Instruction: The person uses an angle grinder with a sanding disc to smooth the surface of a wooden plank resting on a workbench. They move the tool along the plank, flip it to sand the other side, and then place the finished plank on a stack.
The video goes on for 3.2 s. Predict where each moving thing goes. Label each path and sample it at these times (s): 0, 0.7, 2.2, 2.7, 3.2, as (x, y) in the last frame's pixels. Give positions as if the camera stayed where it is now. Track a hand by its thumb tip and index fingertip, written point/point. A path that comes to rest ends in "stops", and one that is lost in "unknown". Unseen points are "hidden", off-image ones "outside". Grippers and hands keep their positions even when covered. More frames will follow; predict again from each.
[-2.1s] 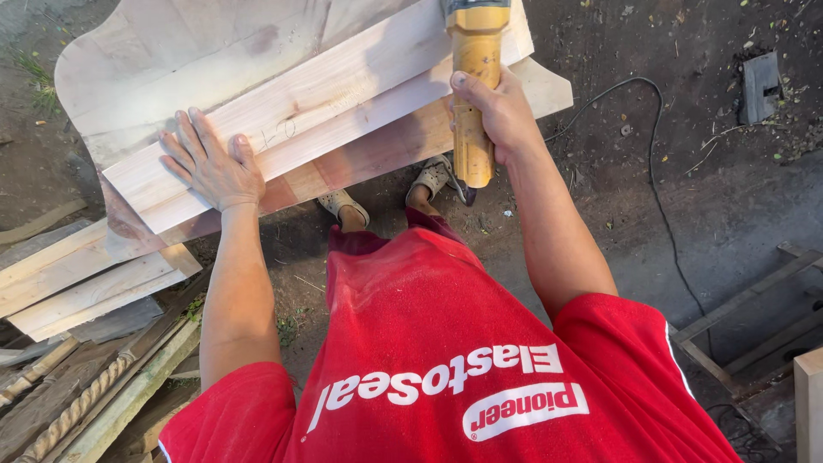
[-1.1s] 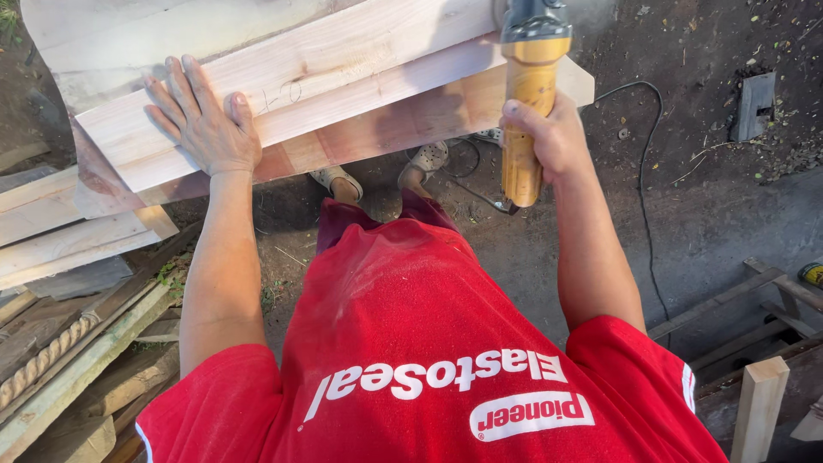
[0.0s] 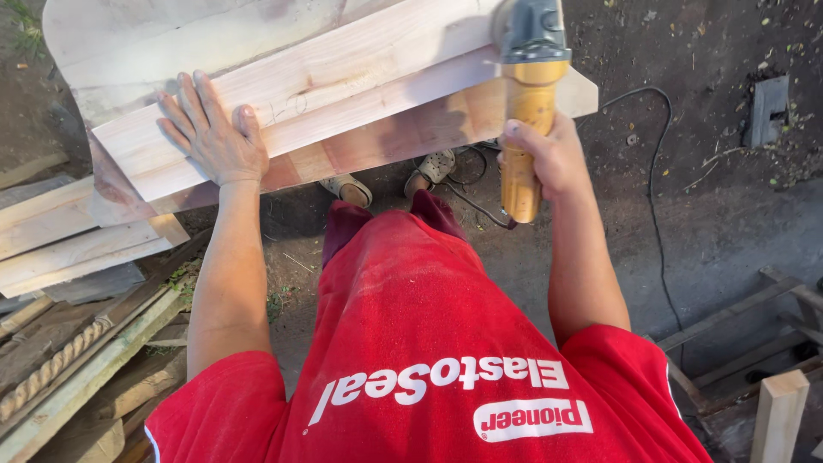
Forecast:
yellow angle grinder: (530, 100) (492, 94) (410, 128) (462, 116) (539, 97)
right hand: (509, 126)/(509, 116) (473, 118)/(477, 105) (402, 163)/(408, 143) (447, 149)/(451, 128) (519, 121)/(518, 111)

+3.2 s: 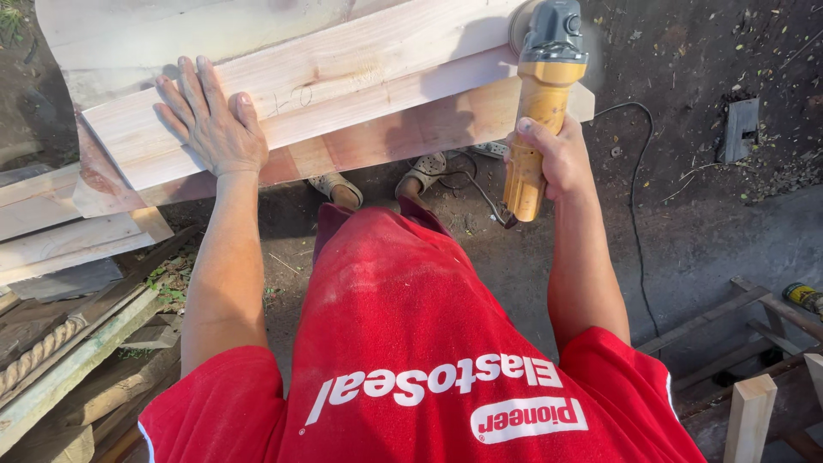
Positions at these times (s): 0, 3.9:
yellow angle grinder: (543, 103) (280, 169)
pale wooden plank with mitred ends: (328, 80) (416, 45)
left hand: (242, 95)/(199, 59) (233, 147)/(212, 102)
right hand: (522, 126)/(521, 116) (274, 205)/(285, 182)

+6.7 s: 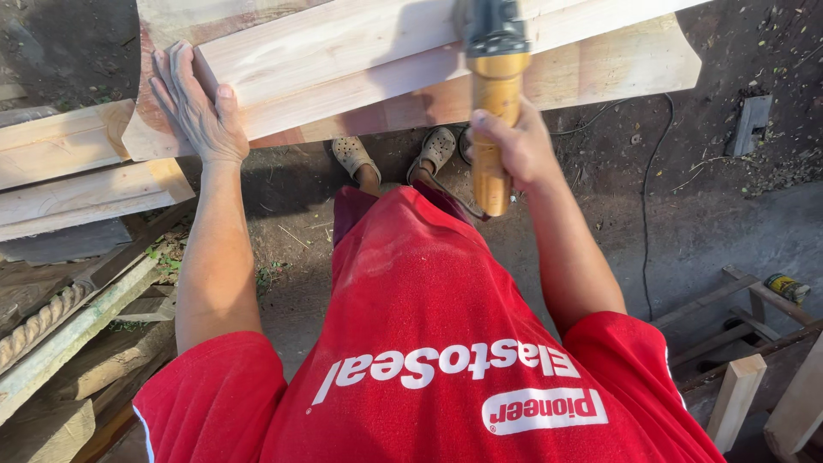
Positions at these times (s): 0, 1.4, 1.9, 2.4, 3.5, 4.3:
yellow angle grinder: (495, 93) (331, 106) (448, 73) (544, 41) (339, 85) (495, 64)
pale wooden plank with mitred ends: (431, 41) outside (470, 14) (463, 19) outside outside
left hand: (223, 83)/(184, 44) (220, 58)/(227, 47) (282, 65)/(231, 18) (269, 59)/(226, 16) (233, 53)/(216, 14) (417, 104)/(377, 23)
right hand: (477, 116)/(481, 105) (317, 134)/(330, 112) (433, 96)/(440, 88) (530, 61)/(532, 59) (326, 110)/(336, 92) (482, 75)/(485, 77)

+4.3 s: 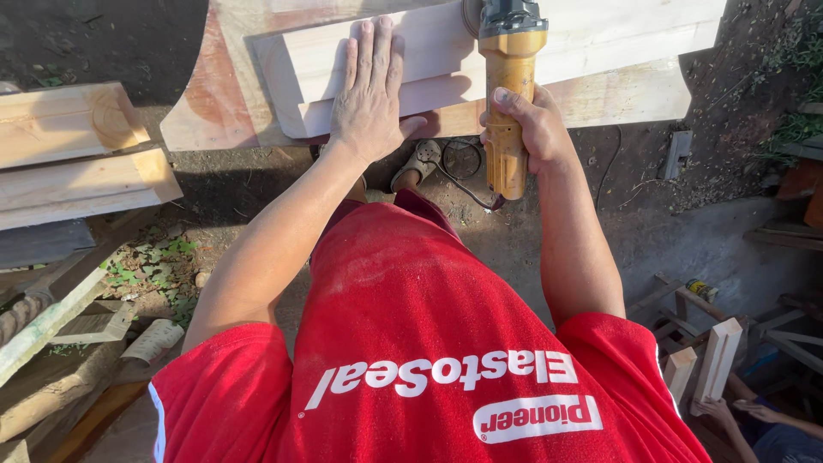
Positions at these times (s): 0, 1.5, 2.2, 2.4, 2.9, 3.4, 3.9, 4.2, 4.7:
yellow angle grinder: (509, 80) (610, 14) (454, 66) (503, 53) (636, 17) (573, 7) (606, 14) (612, 24) (587, 18)
left hand: (425, 115)/(390, 32) (325, 100)/(273, 6) (320, 87)/outside (318, 87)/outside (313, 84)/outside (309, 82)/outside (299, 65)/outside (301, 79)/outside (328, 77)/outside
right hand: (499, 90)/(497, 91) (599, 12)/(591, 13) (444, 98)/(451, 82) (491, 75)/(493, 65) (624, 20)/(613, 23) (558, 23)/(555, 17) (590, 24)/(583, 20) (595, 33)/(585, 34) (574, 32)/(564, 40)

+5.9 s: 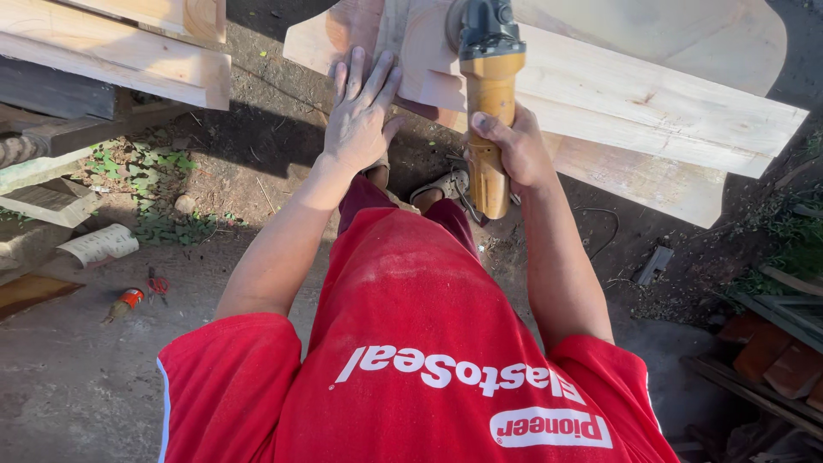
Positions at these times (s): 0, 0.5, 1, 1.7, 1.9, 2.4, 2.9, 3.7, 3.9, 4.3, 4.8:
yellow angle grinder: (490, 98) (603, 121) (677, 196) (566, 144) (499, 122) (488, 99) (469, 99) (440, 92) (443, 86) (551, 105) (504, 103)
pale wooden plank with mitred ends: (604, 98) (604, 98) (604, 69) (604, 22) (603, 41) (607, 33) (610, 29) (597, 27) (603, 25) stops
left hand: (405, 120)/(396, 67) (395, 92)/(380, 48) unknown
right hand: (480, 117)/(478, 111) (591, 131)/(587, 129) (663, 223)/(646, 196) (544, 195)/(536, 168) (479, 170)/(478, 139) (465, 135)/(472, 110) (455, 130)/(460, 116) (422, 125)/(429, 108) (427, 117)/(436, 97) (527, 124)/(525, 111) (483, 128)/(486, 114)

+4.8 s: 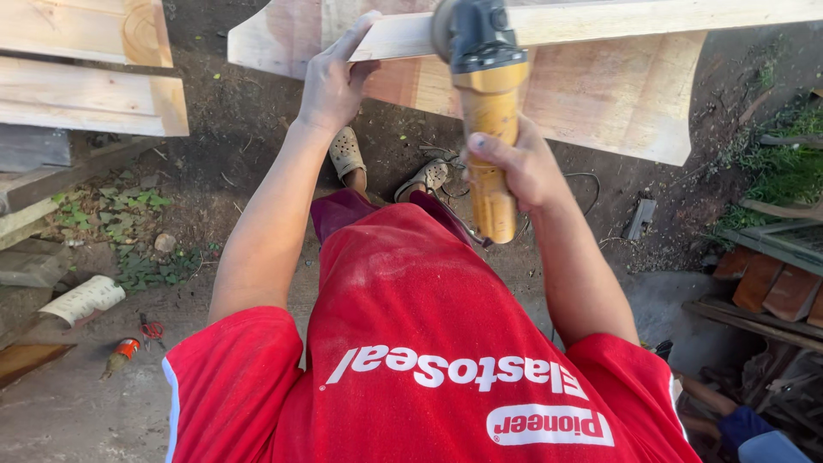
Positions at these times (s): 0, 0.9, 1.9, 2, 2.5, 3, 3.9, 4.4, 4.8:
yellow angle grinder: (490, 111) (548, 105) (794, 115) (815, 117) (795, 109) (779, 111) (579, 97) (638, 105) (509, 111)
pale wooden plank with mitred ends: (579, 19) (565, 17) (576, 42) (580, 42) (564, 42) (555, 39) (581, 29) (568, 34) (578, 24)
left hand: (376, 63)/(370, 15) (401, 68)/outside (421, 66)/(420, 24) (420, 66)/(418, 24) (415, 69)/(411, 29) (406, 70)/(399, 31) (393, 63)/(385, 29) (389, 62)/(377, 28) (383, 39)/(392, 13)
right hand: (474, 139)/(473, 123) (534, 138)/(529, 123) (790, 116)/(772, 113) (808, 115)/(788, 114) (784, 114)/(766, 109) (769, 129)/(753, 119) (568, 125)/(561, 104) (617, 121)/(608, 115) (493, 140)/(492, 122)

